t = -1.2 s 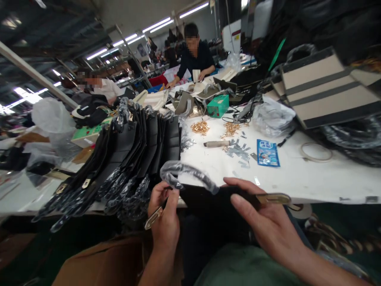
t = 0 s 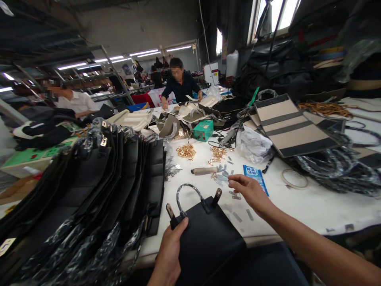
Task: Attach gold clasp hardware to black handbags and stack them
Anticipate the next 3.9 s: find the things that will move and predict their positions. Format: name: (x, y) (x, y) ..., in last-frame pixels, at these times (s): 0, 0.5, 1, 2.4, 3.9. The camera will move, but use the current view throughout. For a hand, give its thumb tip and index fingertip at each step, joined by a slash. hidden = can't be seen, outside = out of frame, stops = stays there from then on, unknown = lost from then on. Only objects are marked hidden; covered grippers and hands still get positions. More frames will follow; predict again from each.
black handbag with plastic-wrapped handle: (207, 240) (208, 229) (210, 228) (207, 219) (209, 228)
left hand: (189, 219)/(190, 218) (191, 208)/(192, 206) (190, 209)/(192, 207) (187, 208)/(191, 210) (192, 208)/(195, 207)
right hand: (230, 182)/(228, 179) (220, 179)/(219, 178) (205, 175)/(204, 176) (188, 155)/(188, 154) (205, 165)/(203, 159)

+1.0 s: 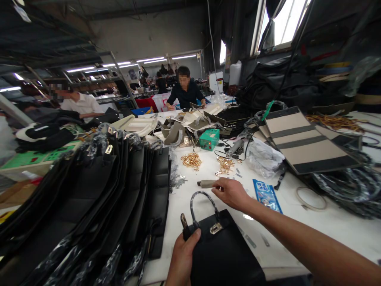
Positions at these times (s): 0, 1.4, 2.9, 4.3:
black handbag with plastic-wrapped handle: (223, 253) (218, 241) (222, 254) (221, 250)
right hand: (215, 189)/(214, 189) (195, 164)/(195, 163) (215, 177)/(212, 170) (202, 172)/(201, 171)

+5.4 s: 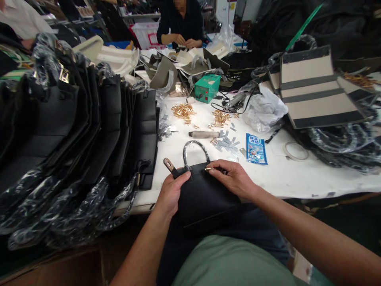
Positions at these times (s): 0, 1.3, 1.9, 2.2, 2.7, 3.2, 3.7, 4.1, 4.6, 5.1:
black handbag with plastic-wrapped handle: (205, 195) (203, 193) (200, 193) (199, 194) (198, 192) (196, 193) (194, 195) (197, 193) (200, 190) (200, 188)
small gold clasp piece: (209, 168) (210, 176) (206, 177) (205, 178) (202, 177) (203, 178) (198, 176) (200, 175) (209, 171) (207, 171)
left hand: (191, 172)/(192, 171) (190, 177)/(190, 176) (192, 181)/(193, 179) (192, 183)/(193, 180) (191, 182)/(192, 182) (189, 180)/(190, 182) (188, 181)/(190, 181) (188, 178)/(191, 178) (189, 176)/(191, 178) (192, 179)/(193, 173)
right hand: (211, 171)/(206, 172) (210, 180)/(209, 180) (205, 180)/(204, 178) (205, 180)/(203, 179) (199, 179)/(202, 176) (200, 183)/(203, 180) (195, 179)/(199, 182) (198, 178)/(202, 180) (208, 174)/(211, 175) (205, 175)/(208, 177)

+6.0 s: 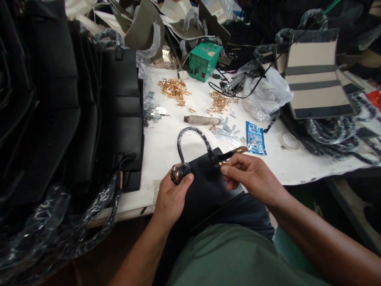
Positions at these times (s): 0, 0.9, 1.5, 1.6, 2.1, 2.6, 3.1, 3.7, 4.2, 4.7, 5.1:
small gold clasp piece: (223, 164) (212, 161) (209, 160) (209, 161) (210, 162) (209, 163) (204, 163) (204, 166) (202, 168) (205, 166) (206, 166)
left hand: (193, 175)/(191, 175) (194, 175)/(193, 171) (193, 175)/(192, 171) (193, 175)/(192, 170) (194, 175)/(192, 171) (193, 174)/(192, 171) (194, 175)/(192, 171) (194, 176)/(191, 173) (197, 177)/(191, 173) (204, 177)/(200, 168) (205, 177)/(203, 169)
right hand: (221, 168)/(225, 173) (214, 165)/(213, 168) (210, 164)/(209, 167) (209, 165)/(209, 168) (210, 166)/(210, 170) (211, 167)/(211, 171) (205, 167)/(206, 171) (205, 170)/(208, 177) (202, 171)/(205, 176) (210, 173)/(211, 177) (211, 172)/(208, 172)

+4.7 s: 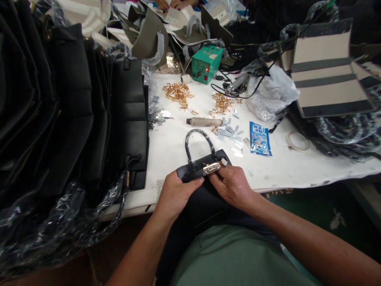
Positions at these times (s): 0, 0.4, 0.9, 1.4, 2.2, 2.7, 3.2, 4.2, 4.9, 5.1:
black handbag with plastic-wrapped handle: (206, 193) (208, 191) (207, 195) (216, 191) (223, 188) (215, 193) (214, 197) (214, 194) stops
small gold clasp piece: (207, 166) (208, 166) (207, 167) hidden hidden (202, 155) (196, 160) stops
left hand: (205, 178)/(202, 168) (206, 177)/(204, 169) (203, 179)/(203, 170) (202, 175)/(198, 166) (194, 165)/(183, 155) (192, 162)/(192, 154) (198, 166)/(194, 157) (194, 166)/(195, 158) stops
right hand: (212, 173)/(213, 177) (213, 172)/(210, 173) (209, 173)/(209, 178) (221, 120)/(224, 131) (218, 131)/(217, 131) (207, 155)/(204, 159) (199, 166)/(196, 169) (203, 166)/(199, 166) (201, 165)/(199, 166) (201, 165)/(196, 162)

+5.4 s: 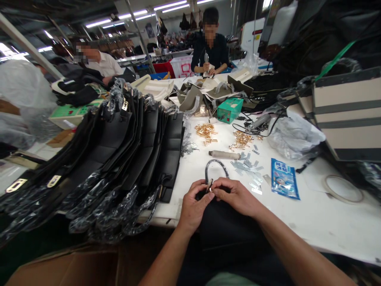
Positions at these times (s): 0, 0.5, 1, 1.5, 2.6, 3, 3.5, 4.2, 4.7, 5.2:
black handbag with plastic-wrapped handle: (221, 221) (223, 219) (223, 221) (229, 224) (240, 223) (241, 227) (239, 225) (238, 221) stops
small gold clasp piece: (210, 188) (210, 188) (211, 186) (225, 191) (253, 203) (246, 199) (239, 195) (243, 192) stops
left hand: (212, 193)/(211, 188) (211, 192)/(211, 188) (208, 191)/(209, 183) (211, 191)/(199, 176) (221, 189)/(229, 191) (223, 191)/(231, 190) (222, 188)/(231, 191) (219, 185)/(231, 190) stops
right hand: (214, 191)/(211, 192) (213, 192)/(212, 193) (213, 190)/(210, 185) (229, 195)/(228, 194) (256, 207)/(251, 200) (249, 201)/(241, 194) (244, 199)/(232, 194) (246, 195)/(240, 190) (245, 197)/(235, 195) (245, 195)/(238, 192)

